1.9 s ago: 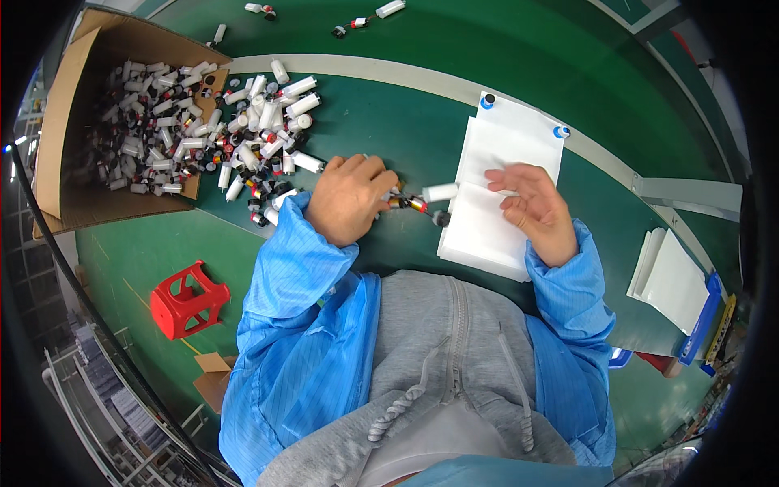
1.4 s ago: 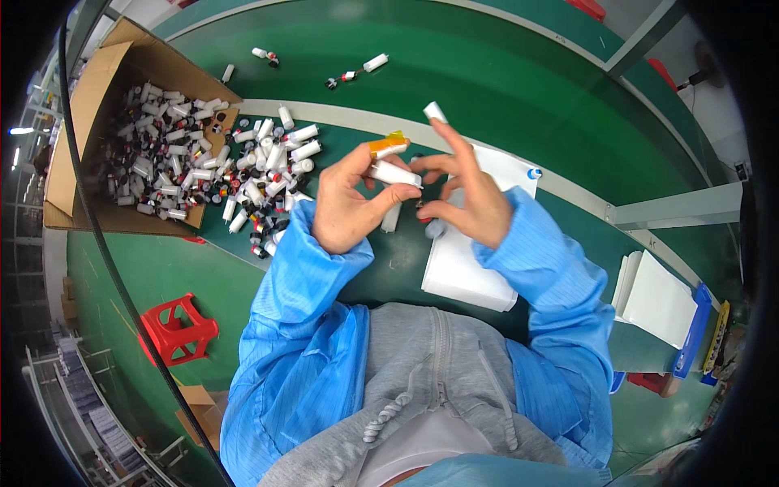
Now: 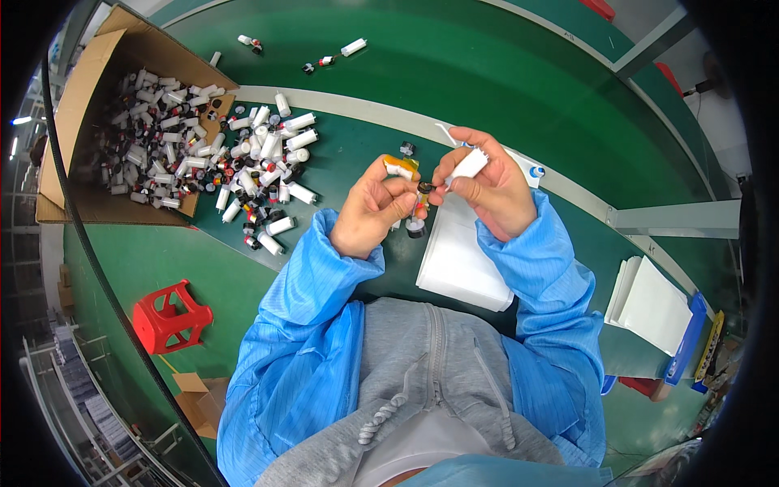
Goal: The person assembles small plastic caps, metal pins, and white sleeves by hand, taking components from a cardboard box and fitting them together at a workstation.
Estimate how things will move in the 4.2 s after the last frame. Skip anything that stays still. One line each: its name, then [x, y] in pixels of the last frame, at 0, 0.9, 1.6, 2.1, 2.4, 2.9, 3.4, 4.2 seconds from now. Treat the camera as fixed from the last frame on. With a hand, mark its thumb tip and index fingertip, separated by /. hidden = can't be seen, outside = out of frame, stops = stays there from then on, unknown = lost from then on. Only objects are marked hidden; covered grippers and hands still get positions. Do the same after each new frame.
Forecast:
white sleeve and black cap assembly: [450, 175] [418, 173] [433, 169] [439, 137] [315, 60] stops
white sleeve and black cap assembly: [407, 236] [407, 236] [407, 236] [407, 236] [401, 192] [435, 175] [439, 189] [479, 209]
small white adhesive strip: [447, 133] [447, 154] [421, 194] hidden hidden hidden hidden hidden
left hand: [414, 196]/[418, 171] [420, 201]/[432, 175] [424, 202]/[430, 177] [413, 134]/[403, 106] [413, 182]/[398, 144] [423, 185]/[416, 158] [425, 185]/[412, 165] [477, 223]/[495, 213]
right hand: [450, 185]/[453, 131] [458, 171]/[462, 151] [428, 191]/[439, 166] [435, 175]/[437, 175] [434, 186]/[437, 183] [446, 187]/[445, 161] [444, 206]/[442, 188] [506, 248]/[509, 226]

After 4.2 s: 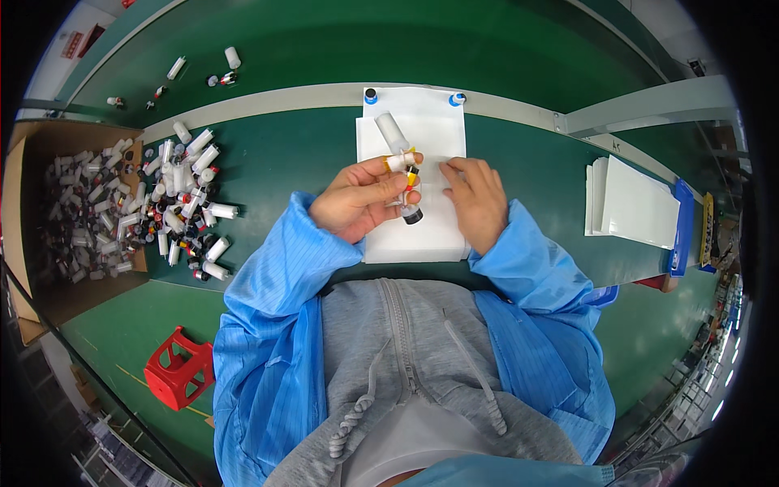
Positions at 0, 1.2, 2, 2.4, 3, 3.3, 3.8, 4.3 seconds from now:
white sleeve and black cap assembly: [402, 161] [425, 195] [297, 143] [323, 145] [116, 121] stops
pile of white sleeves and caps: [186, 195] [186, 195] [186, 195] [186, 195] [186, 195] [193, 190] [194, 193] [206, 204]
small white adhesive strip: hidden [502, 159] hidden hidden [296, 120] [191, 103] [133, 112] [137, 180]
left hand: [400, 177]/[420, 160] [444, 191]/[453, 171] [330, 162]/[325, 138] [333, 131]/[318, 107] [160, 229]/[137, 234] [156, 227]/[144, 235] [157, 228]/[145, 238] [177, 206]/[157, 212]
right hand: [450, 191]/[444, 167] [505, 163]/[513, 166] [339, 154]/[341, 152] [362, 138]/[372, 110] [328, 154]/[311, 110] [215, 135]/[201, 101] [156, 134]/[138, 110] [170, 191]/[135, 167]

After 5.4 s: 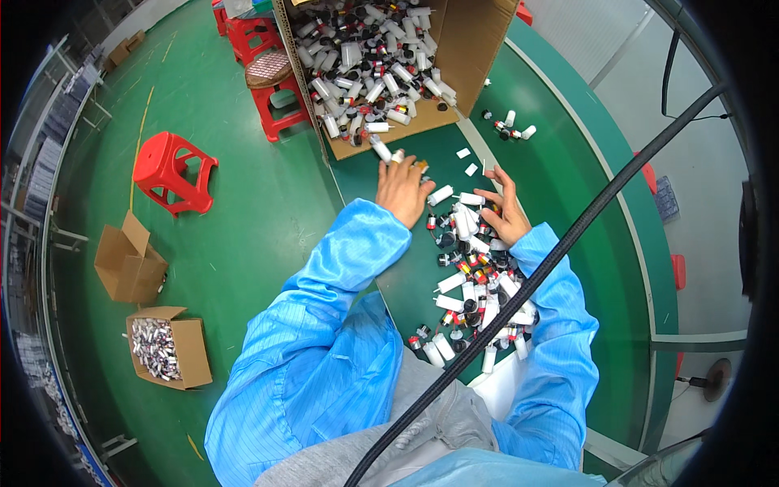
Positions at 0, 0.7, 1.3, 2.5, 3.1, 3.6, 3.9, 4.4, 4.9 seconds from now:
small white adhesive strip: [484, 168] [581, 263] [608, 306] [594, 297] [621, 311] [645, 325] [659, 334] [604, 308] [579, 303]
left hand: [429, 184]/[420, 165] [380, 131]/[369, 111] [451, 219]/[464, 211] [439, 174]/[433, 167] [443, 162]/[460, 154] [439, 173]/[451, 158] [476, 189]/[481, 175] [502, 295]/[518, 283] [508, 244]/[523, 240]
right hand: [485, 213]/[498, 167] [557, 326]/[584, 279] [570, 358]/[614, 322] [565, 345]/[604, 309] unknown

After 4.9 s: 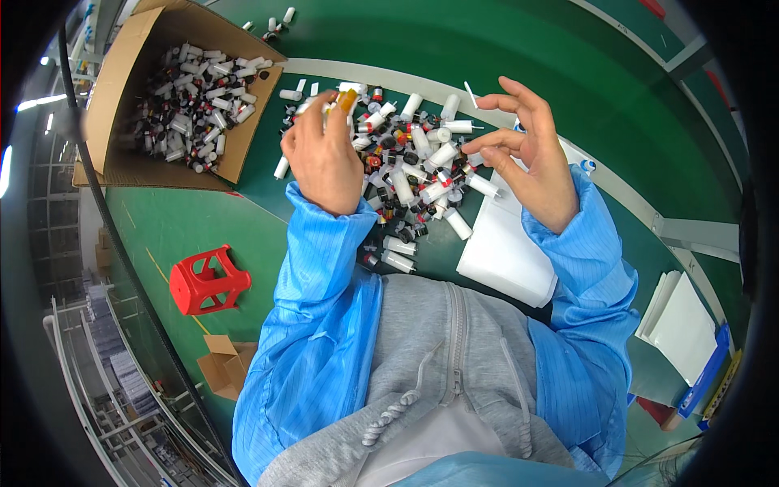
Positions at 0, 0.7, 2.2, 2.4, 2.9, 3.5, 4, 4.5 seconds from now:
white sleeve and black cap assembly: hidden [415, 171] [471, 171] [476, 175] [452, 152] [464, 164] [468, 175] [449, 61]
small white adhesive strip: [471, 95] [442, 106] [472, 114] [471, 85] [467, 174] hidden hidden hidden
left hand: [339, 125]/[342, 109] [423, 160]/[421, 134] [455, 179]/[474, 168] [474, 203]/[495, 186] [478, 187]/[480, 155] [475, 188]/[481, 161] [480, 182]/[496, 169] [434, 81]/[423, 44]
right hand: [495, 152]/[501, 82] [466, 184]/[470, 102] [492, 170]/[512, 87] [484, 170]/[504, 88] [480, 179]/[497, 134] [478, 188]/[497, 136] [485, 184]/[499, 112] [536, 209]/[537, 184]

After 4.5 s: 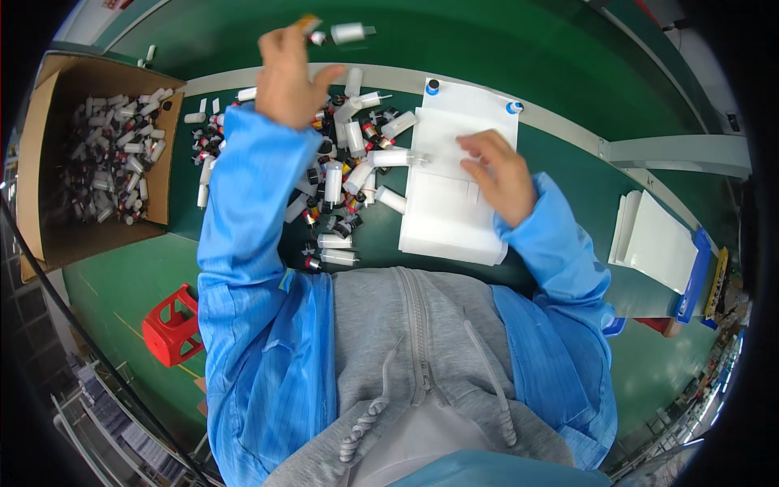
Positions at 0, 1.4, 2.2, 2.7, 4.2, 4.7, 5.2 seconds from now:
white sleeve and black cap assembly: [336, 35] hidden [192, 17] stops
white sleeve and black cap assembly: hidden hidden hidden [354, 167] [437, 163] [422, 150] [426, 155]
small white adhesive strip: hidden hidden hidden hidden [380, 113] [390, 87] [401, 63]
left hand: [330, 61]/[310, 26] [416, 228]/[430, 206] [416, 219]/[438, 196] [348, 174]/[352, 151] [442, 180]/[431, 155] [410, 158]/[400, 138] [427, 187]/[442, 165]
right hand: [469, 164]/[464, 139] [454, 210]/[451, 199] [484, 117]/[485, 110] [470, 92]/[465, 91] [415, 181]/[399, 118] unknown

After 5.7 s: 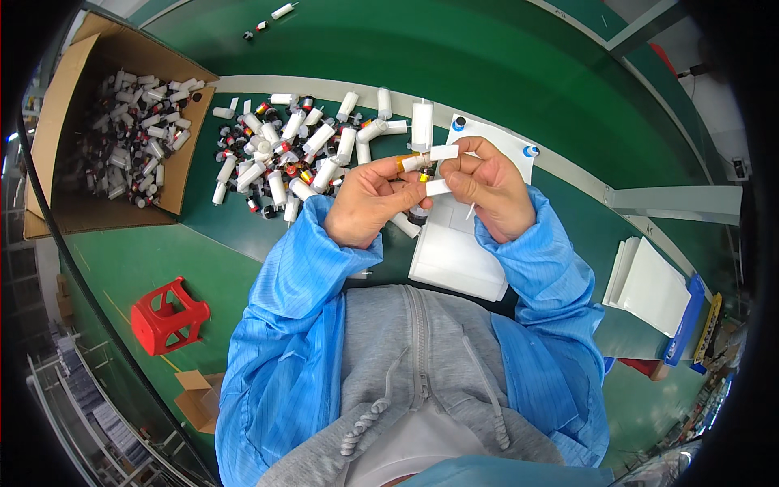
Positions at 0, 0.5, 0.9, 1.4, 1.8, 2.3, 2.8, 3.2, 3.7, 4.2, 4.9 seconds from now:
white sleeve and black cap assembly: [421, 158] [436, 172] [404, 87] [305, 32] stops
white sleeve and black cap assembly: hidden hidden hidden [419, 159] [462, 159] [452, 170] [446, 172] [450, 171] [434, 164] [434, 164] [415, 165]
small white adhesive strip: [438, 187] [418, 188] hidden hidden hidden hidden hidden hidden hidden hidden hidden
small white adhesive strip: [471, 212] [462, 180] [453, 153] [440, 118] [446, 123] [434, 127] [420, 126] [427, 113] [429, 148] [430, 180] hidden
small white adhesive strip: [444, 152] [444, 150] [458, 113] [465, 94] [460, 100] [451, 106] [436, 114] [455, 96] [492, 98] [458, 133] [461, 110]
left hand: [422, 191]/[429, 164] [436, 201]/[438, 167] [400, 113]/[377, 83] [413, 173]/[418, 144] [444, 198]/[437, 156] [435, 176]/[432, 145] [432, 190]/[435, 154] [417, 168]/[435, 158] [429, 187]/[449, 167] [434, 191]/[441, 162] [423, 142]/[415, 97]
right hand: [450, 179]/[451, 146] [436, 182]/[457, 144] [446, 164]/[464, 118] [431, 196]/[466, 108] [458, 171]/[472, 109] [462, 173]/[465, 113] [454, 175]/[453, 117] [470, 173]/[462, 104] [474, 158]/[501, 106] [443, 181]/[468, 135] [462, 150]/[468, 115]

